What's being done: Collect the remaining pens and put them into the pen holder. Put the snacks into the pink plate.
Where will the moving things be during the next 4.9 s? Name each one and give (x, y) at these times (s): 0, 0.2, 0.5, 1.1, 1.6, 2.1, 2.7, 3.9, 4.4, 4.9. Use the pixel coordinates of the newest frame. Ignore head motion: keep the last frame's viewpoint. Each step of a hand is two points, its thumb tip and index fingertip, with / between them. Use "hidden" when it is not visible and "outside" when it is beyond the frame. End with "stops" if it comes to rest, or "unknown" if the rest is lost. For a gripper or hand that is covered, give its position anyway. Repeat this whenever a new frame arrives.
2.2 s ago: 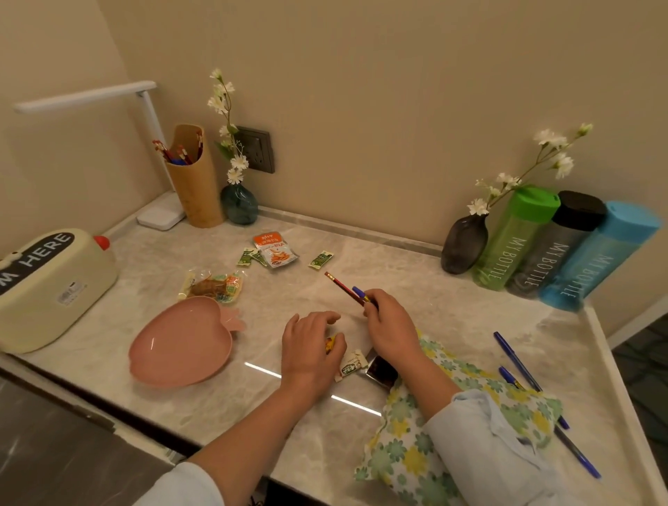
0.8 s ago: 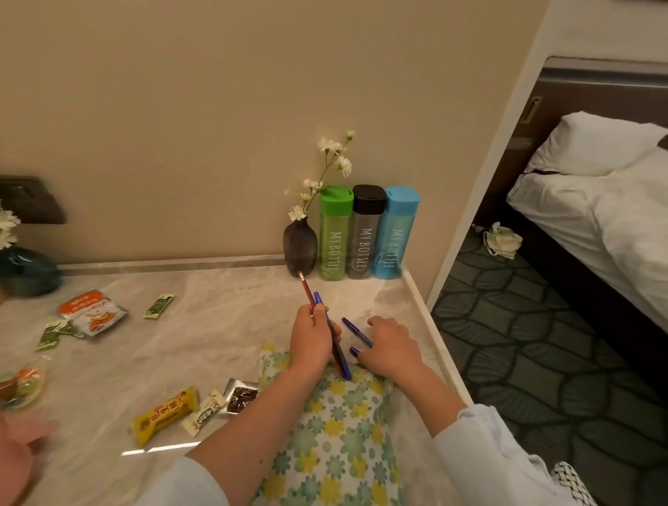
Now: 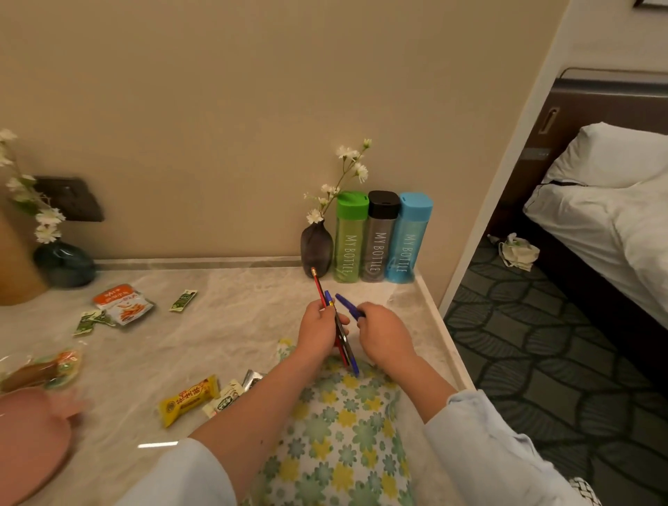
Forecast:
red pencil and blue pen bunch: (336, 326) (301, 300) (186, 263) outside outside outside outside hidden hidden hidden
pair of blue pens: (352, 309) (312, 264) (181, 254) outside outside hidden hidden hidden hidden hidden
clear packet with brown snack: (40, 372) (40, 372) (40, 372) (40, 372) (40, 372) (40, 372) (40, 372) (12, 339) outside (19, 386)
left hand: (329, 305)/(335, 303) (294, 281)/(301, 277) (183, 244)/(193, 237) outside outside outside outside (26, 343)/(6, 330) outside (47, 375)/(46, 358)
right hand: (363, 318)/(356, 315) (321, 274)/(314, 267) (197, 241)/(185, 233) outside outside outside outside (65, 351)/(71, 319) (63, 362)/(49, 376) (72, 349)/(57, 347)

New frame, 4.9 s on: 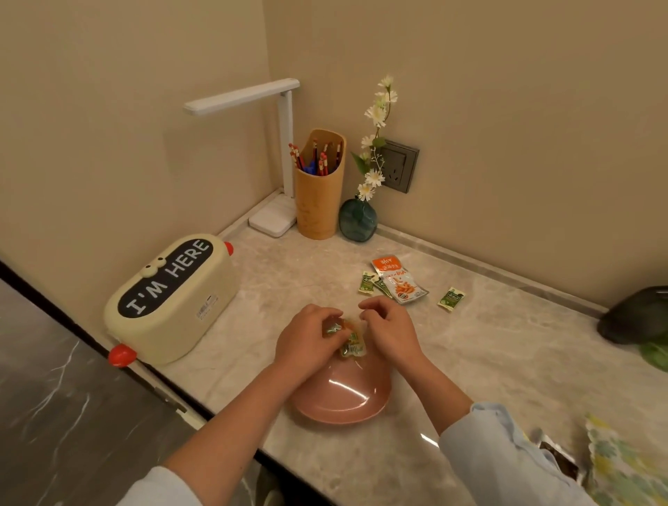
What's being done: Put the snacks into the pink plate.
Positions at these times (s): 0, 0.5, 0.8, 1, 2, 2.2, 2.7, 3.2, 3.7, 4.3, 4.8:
clear packet with brown snack: (348, 338) (342, 316) stops
orange and white snack packet: (398, 279) (387, 271) (386, 274) (394, 273) (396, 284) (380, 315) (367, 341) (369, 335) (371, 329) stops
pair of small green candy packets: (373, 285) (373, 285) (373, 275) (380, 277) (378, 265) (362, 281) (366, 317) (357, 319) stops
small green and white candy packet: (451, 298) (451, 298) (451, 298) (451, 298) (451, 298) (451, 298) (451, 298) (451, 298) (459, 339) (471, 405) (444, 389)
yellow snack bar: (469, 417) (469, 417) (469, 417) (469, 417) (469, 417) (469, 417) (469, 417) (469, 417) (469, 417) (496, 430) (469, 390)
small white candy packet: (512, 443) (512, 443) (512, 443) (512, 443) (512, 443) (512, 443) (512, 443) (512, 443) (512, 443) (515, 459) (498, 447)
left hand: (349, 328)/(343, 309) (362, 280)/(337, 262) (379, 276)/(371, 258) (389, 277)/(373, 261) (381, 253)/(382, 245) (363, 269)/(366, 259) (364, 301)/(374, 285) (441, 307)/(448, 289) (458, 321)/(470, 315) (503, 414)/(491, 393) (466, 399)/(460, 370)
right hand: (367, 312)/(357, 305) (394, 278)/(392, 257) (389, 282)/(396, 256) (384, 282)/(412, 253) (404, 262)/(423, 247) (387, 293)/(397, 277) (395, 319)/(390, 303) (461, 331)/(460, 309) (467, 362)/(466, 344) (516, 468)/(504, 413) (491, 419)/(481, 397)

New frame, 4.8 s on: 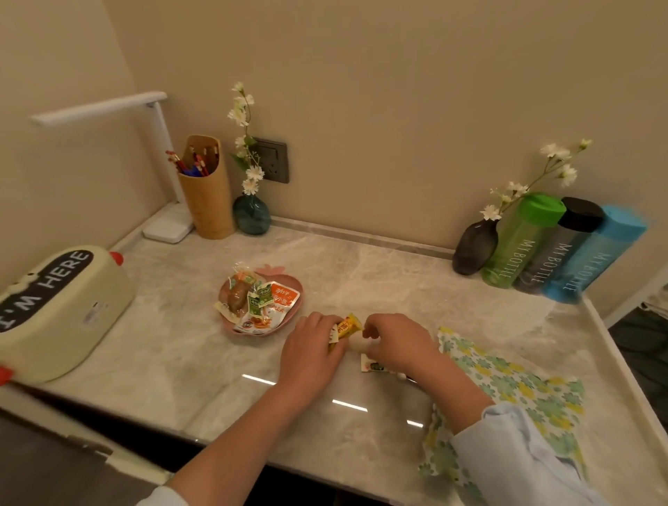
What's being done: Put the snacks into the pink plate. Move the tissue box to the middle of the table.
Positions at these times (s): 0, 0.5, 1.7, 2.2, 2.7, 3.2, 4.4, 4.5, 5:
small green and white candy packet: (333, 334) (274, 296) (236, 319) stops
yellow snack bar: (347, 327) (285, 286) (266, 298) stops
small white candy packet: (372, 363) (324, 306) (290, 294) stops
silver packet with dark snack: (420, 365) (420, 365) (428, 378) (395, 360) (291, 302) (268, 311) (273, 310) stops
cream "I'M HERE" tissue box: (61, 311) (61, 311) (61, 311) (61, 311) (61, 311) (61, 311) (68, 312) (91, 302) (218, 235)
left hand: (346, 334)/(342, 315) (281, 293)/(275, 276) (433, 393)/(438, 348) (404, 362)/(409, 345) (280, 299)/(292, 283) (235, 297)/(254, 283) (83, 274)/(72, 267) (101, 272)/(86, 254) (228, 244)/(234, 201)
right hand: (369, 346)/(362, 333) (311, 314)/(318, 297) (450, 361)/(443, 344) (417, 344)/(405, 321) (304, 306)/(297, 297) (277, 288)/(274, 274) (94, 274)/(116, 250) (108, 273)/(130, 246) (246, 248)/(274, 206)

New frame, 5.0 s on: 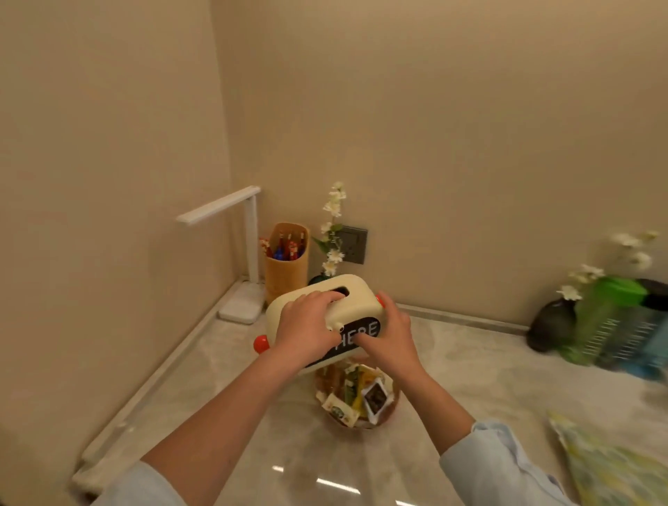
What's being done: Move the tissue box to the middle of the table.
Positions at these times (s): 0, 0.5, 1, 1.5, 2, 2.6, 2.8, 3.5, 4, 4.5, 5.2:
cream "I'M HERE" tissue box: (326, 321) (405, 312) (391, 311) stops
small floral cushion: (611, 467) (611, 467) (611, 467) (611, 467) (611, 467) (611, 467) outside outside (569, 379) (502, 288) (475, 300)
left hand: (339, 331)/(341, 288) (404, 319)/(428, 293) (395, 320)/(413, 294) (389, 317)/(408, 290) (443, 321)/(453, 302) (599, 450)/(577, 422) (640, 473)/(569, 430) (626, 460)/(561, 453) (585, 332)/(545, 325) (493, 266)/(478, 259) (464, 281)/(448, 274)
right hand: (357, 335)/(376, 291) (429, 332)/(441, 294) (418, 330)/(422, 294) (411, 327)/(418, 290) (460, 338)/(471, 313) (616, 460)/(636, 433) (656, 488)/outside outside (637, 358)/(621, 360) (548, 283)/(548, 294) (514, 294)/(517, 287)

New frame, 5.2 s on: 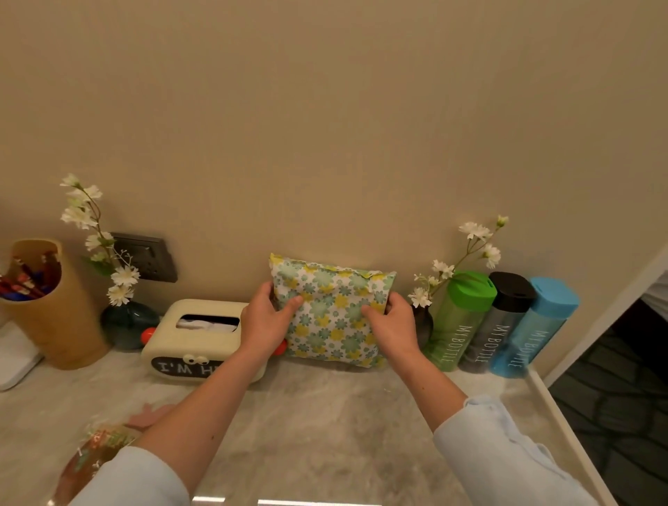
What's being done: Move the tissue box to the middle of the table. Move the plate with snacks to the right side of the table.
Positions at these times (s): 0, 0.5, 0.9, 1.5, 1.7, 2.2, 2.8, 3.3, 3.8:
pink plate: (110, 454) (110, 454) (110, 454) (110, 454) (110, 454) (123, 493) (162, 483) (342, 482) (496, 460)
left hand: (303, 295)/(288, 286) (305, 294)/(268, 269) (305, 319)/(261, 288) (198, 476)/(166, 433) outside/(88, 501) outside/(48, 478) (124, 492)/(131, 460) (313, 480)/(304, 446) (463, 445)/(455, 440)
right hand: (362, 306)/(364, 297) (363, 304)/(393, 267) (360, 345)/(375, 309) (275, 487)/(299, 419) outside/(247, 460) outside/(171, 483) outside/(190, 475) outside/(373, 481) (533, 475)/(524, 458)

